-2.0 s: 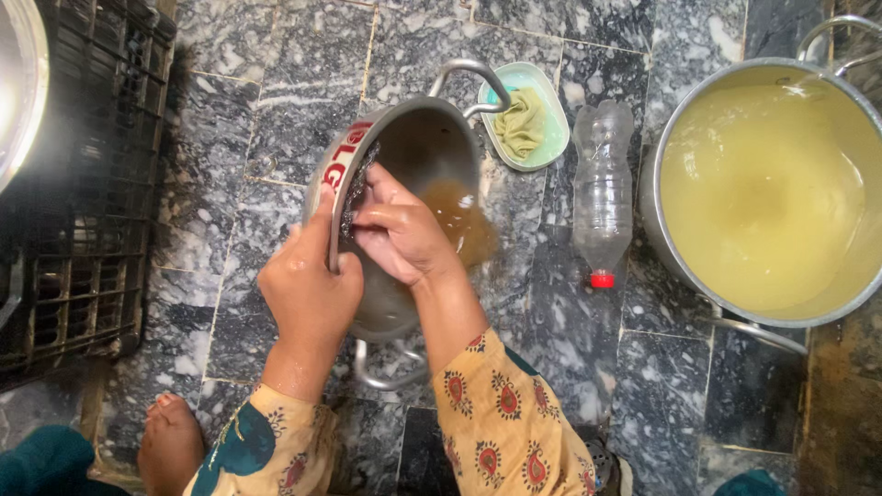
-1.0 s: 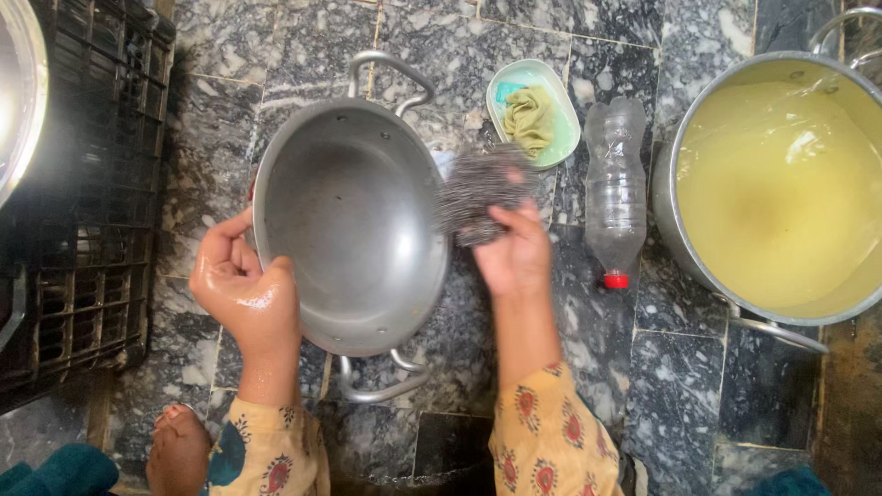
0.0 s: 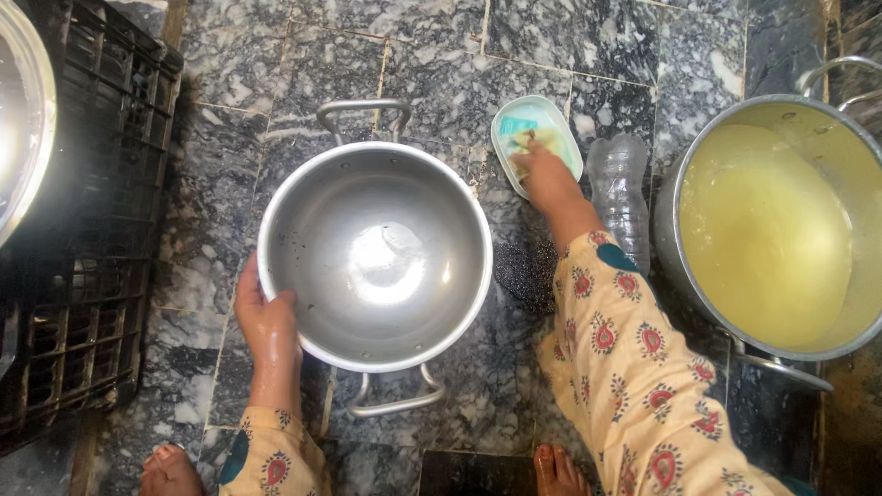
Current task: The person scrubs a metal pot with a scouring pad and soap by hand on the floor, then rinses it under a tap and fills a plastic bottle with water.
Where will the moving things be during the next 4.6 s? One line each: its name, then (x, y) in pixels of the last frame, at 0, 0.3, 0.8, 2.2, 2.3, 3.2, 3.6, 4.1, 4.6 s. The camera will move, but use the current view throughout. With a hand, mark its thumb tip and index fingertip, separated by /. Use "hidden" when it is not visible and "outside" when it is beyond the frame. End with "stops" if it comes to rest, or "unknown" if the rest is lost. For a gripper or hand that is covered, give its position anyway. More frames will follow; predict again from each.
small two-handled aluminium pot: (375, 256) (382, 253) (389, 255) (398, 255) (398, 254) (399, 256) (398, 253) (401, 253) (410, 253)
yellow-green dishcloth: (540, 145) (538, 140) (527, 137) (553, 125) (546, 133) (500, 110) (489, 103) (496, 150) (453, 157)
pale blue soap dish with soap: (536, 143) (536, 143) (536, 143) (536, 143) (536, 143) (533, 108) (519, 102) (514, 139) (514, 144)
left hand: (291, 294)/(262, 249) (298, 293)/(270, 245) (302, 288)/(272, 239) (306, 286)/(272, 234) (306, 285)/(272, 233) (311, 286)/(273, 238) (309, 286)/(270, 238) (308, 281)/(271, 232) (312, 286)/(296, 224)
right hand: (531, 163)/(519, 146) (536, 167)/(526, 149) (539, 162)/(526, 138) (567, 124)/(569, 108) (566, 133)/(588, 104) (529, 141)/(525, 103) (521, 128)/(518, 92) (518, 170)/(522, 130) (491, 172)/(486, 146)

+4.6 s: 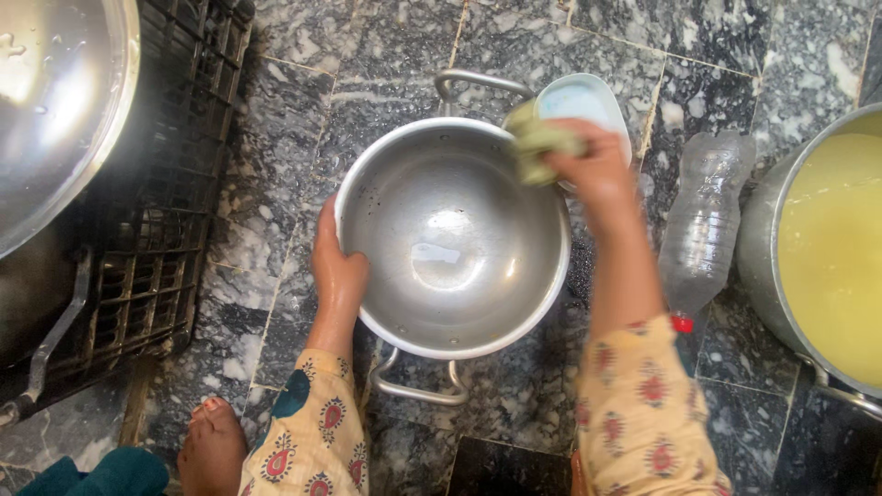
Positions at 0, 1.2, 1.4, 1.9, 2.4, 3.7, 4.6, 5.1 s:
small two-handled aluminium pot: (452, 237) (480, 232) (484, 238) (483, 237) (483, 231) (457, 266) (447, 323) (458, 323)
yellow-green dishcloth: (539, 142) (376, 255) (500, 314) (498, 246) (476, 197) (490, 289) (502, 289) (502, 419)
left hand: (350, 261)/(338, 196) (345, 220)/(375, 204) (381, 243)/(372, 196) (377, 247)/(362, 189) (381, 248)/(361, 189) (453, 389)/(467, 361) (408, 431)/(410, 395) (387, 399)/(396, 395)
right hand: (549, 159)/(547, 129) (382, 263)/(377, 248) (489, 307)/(485, 310) (492, 213)/(491, 202) (476, 206)/(466, 200) (500, 252)/(501, 288) (487, 328)/(480, 294) (478, 392)/(479, 380)

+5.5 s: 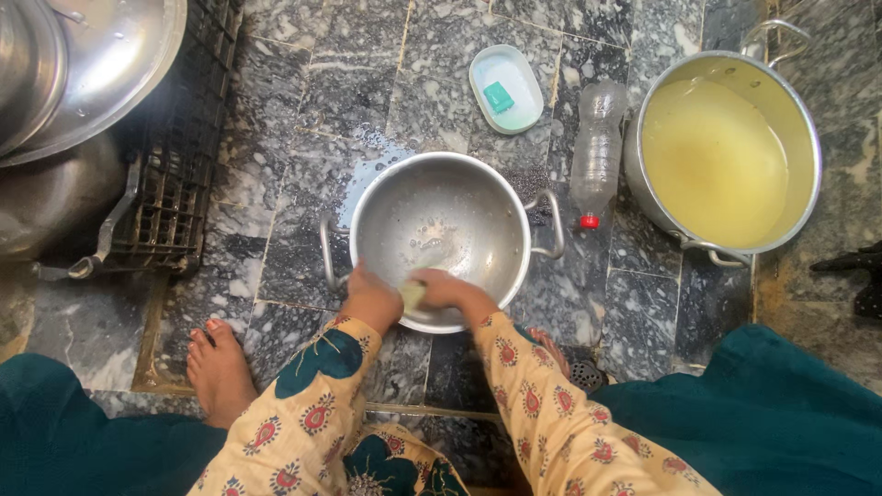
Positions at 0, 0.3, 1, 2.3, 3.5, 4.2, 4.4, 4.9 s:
small two-handled aluminium pot: (440, 242) (436, 242) (443, 242) (438, 224) (435, 222) (448, 218) stops
steel wool scouring pad: (532, 190) (532, 190) (532, 190) (556, 169) (420, 271) (408, 229) (452, 225) (402, 220)
yellow-green dishcloth: (412, 292) (472, 233) (462, 264) (517, 90) stops
left hand: (382, 306)/(405, 286) (450, 367)/(458, 323) (450, 348)/(414, 296) (434, 316)/(422, 291) (329, 174)/(326, 193) (344, 180)/(342, 198) stops
right hand: (425, 306)/(410, 288) (470, 235)/(472, 235) (464, 270)/(463, 265) (555, 168)/(544, 165) (415, 278)/(411, 283) (400, 237)/(390, 205) (435, 257)/(427, 234) (387, 241)/(375, 213)

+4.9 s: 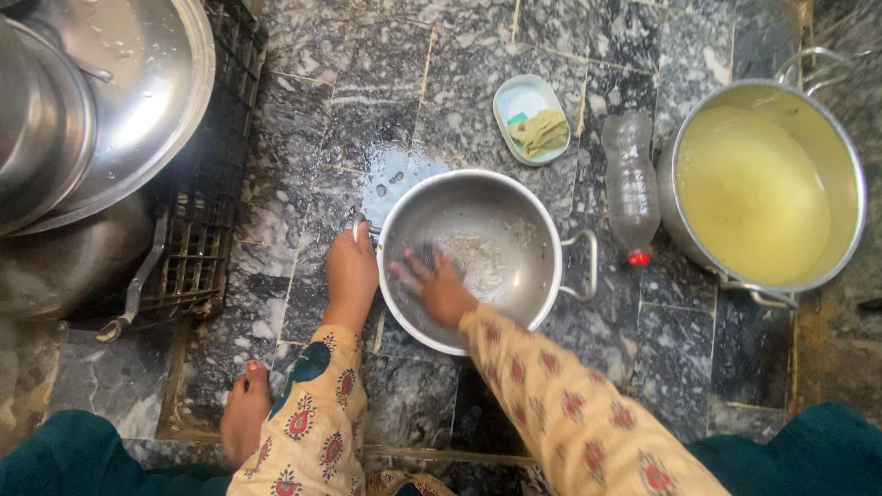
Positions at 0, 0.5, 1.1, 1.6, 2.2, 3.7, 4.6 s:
small two-handled aluminium pot: (470, 262) (467, 261) (468, 275) (481, 269) (482, 263) (493, 258) (491, 273)
steel wool scouring pad: (422, 265) (439, 194) (422, 210) (511, 315) hidden (443, 268) (415, 271)
left hand: (363, 223)/(364, 242) (353, 226)/(362, 260) (376, 216)/(382, 250) (375, 214)/(381, 241) (370, 229)/(381, 257) (383, 230)/(387, 246) (383, 229)/(389, 253)
right hand: (406, 284)/(394, 254) (432, 190)/(429, 178) (442, 189)/(433, 193) (516, 339)/(479, 340) (415, 279)/(408, 273) (441, 293)/(438, 259) (405, 317)/(398, 283)

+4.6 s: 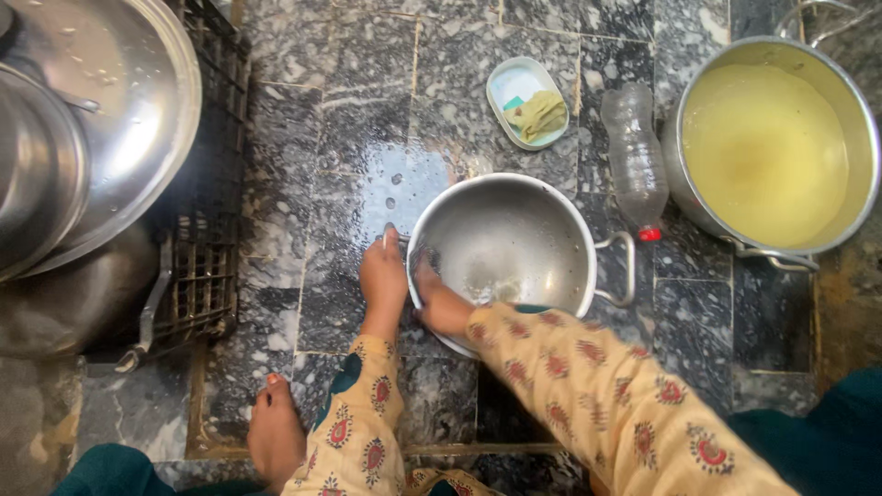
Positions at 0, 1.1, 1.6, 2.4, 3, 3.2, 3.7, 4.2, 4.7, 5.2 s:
small two-handled aluminium pot: (502, 266) (500, 253) (492, 274) (493, 266) (499, 268) (499, 264) (510, 260) (516, 265) (486, 196) (487, 215)
steel wool scouring pad: (426, 269) (568, 289) (532, 231) (534, 232) (514, 232) (430, 294) (461, 261) (443, 301) (491, 213) (452, 246)
left hand: (391, 229)/(398, 252) (380, 235)/(392, 268) (391, 227)/(391, 251) (387, 231)/(389, 256) (395, 223)/(398, 249) (394, 225)/(397, 248) (404, 221)/(408, 244) (427, 196)/(436, 236) (385, 167)/(405, 196) (366, 262)/(374, 286)
right hand: (418, 315)/(410, 281) (597, 335)/(575, 329) (553, 262)/(544, 251) (552, 269)/(537, 228) (538, 245)/(506, 206) (448, 302)/(445, 256) (473, 286)/(467, 241) (438, 291)/(442, 294) (521, 228)/(507, 228) (426, 280)/(435, 234)

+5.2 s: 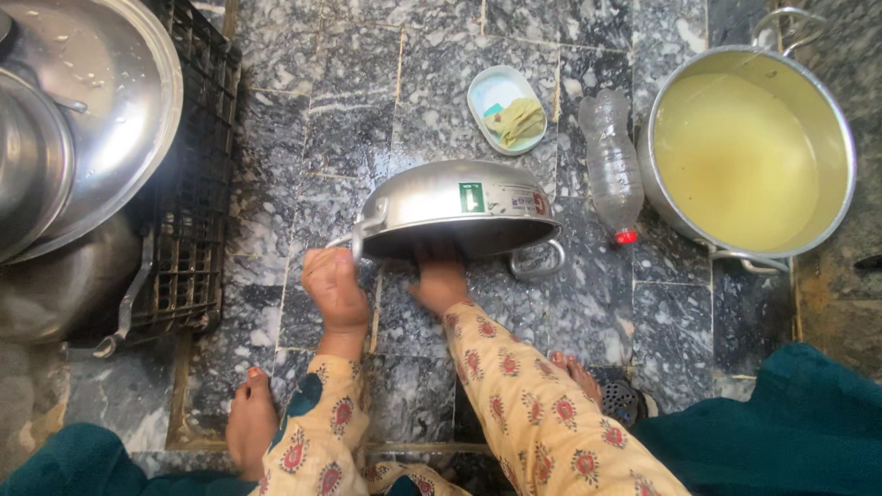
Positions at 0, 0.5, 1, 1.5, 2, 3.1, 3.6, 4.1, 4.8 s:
small two-handled aluminium pot: (458, 211) (424, 217) (426, 272) (429, 308) (435, 300) (428, 251) (594, 159) (683, 81) (734, 13)
steel wool scouring pad: (434, 251) (554, 235) (439, 255) (412, 251) (420, 280) hidden hidden hidden (490, 148)
left hand: (342, 251)/(351, 276) (301, 284)/(323, 300) (330, 284)/(330, 278) (325, 281)/(333, 303) (327, 268)/(338, 292) (331, 246)/(361, 245) (581, 78)/(574, 110) outside (810, 54)/outside
right hand: (409, 283)/(418, 238) (566, 246)/(580, 219) (405, 324)/(439, 299) (399, 275)/(401, 256) (395, 314)/(388, 289) outside outside (844, 40)/(756, 61) outside/(850, 25)

